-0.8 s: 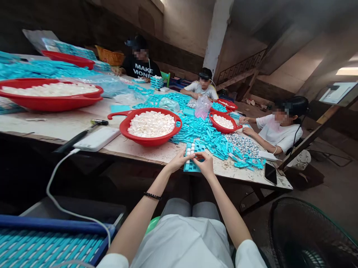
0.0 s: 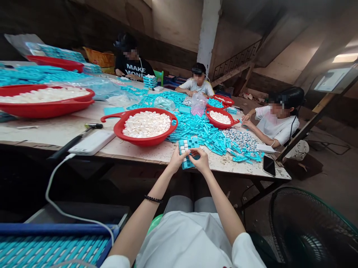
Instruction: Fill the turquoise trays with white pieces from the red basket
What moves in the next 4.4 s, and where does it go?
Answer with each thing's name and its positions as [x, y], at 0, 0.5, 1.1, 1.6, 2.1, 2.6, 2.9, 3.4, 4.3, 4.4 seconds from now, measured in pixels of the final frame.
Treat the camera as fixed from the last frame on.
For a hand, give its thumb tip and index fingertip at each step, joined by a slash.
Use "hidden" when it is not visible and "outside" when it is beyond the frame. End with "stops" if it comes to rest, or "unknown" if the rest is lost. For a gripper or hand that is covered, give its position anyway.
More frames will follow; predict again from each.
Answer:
right hand: [189, 155]/[188, 151] [189, 154]/[188, 151] [191, 154]/[190, 150] [202, 149]/[200, 146] [203, 147]/[200, 147] [208, 141]/[205, 140] [235, 140]/[233, 138] [238, 143]/[237, 144] [194, 150]/[196, 150] [194, 151]/[195, 150]

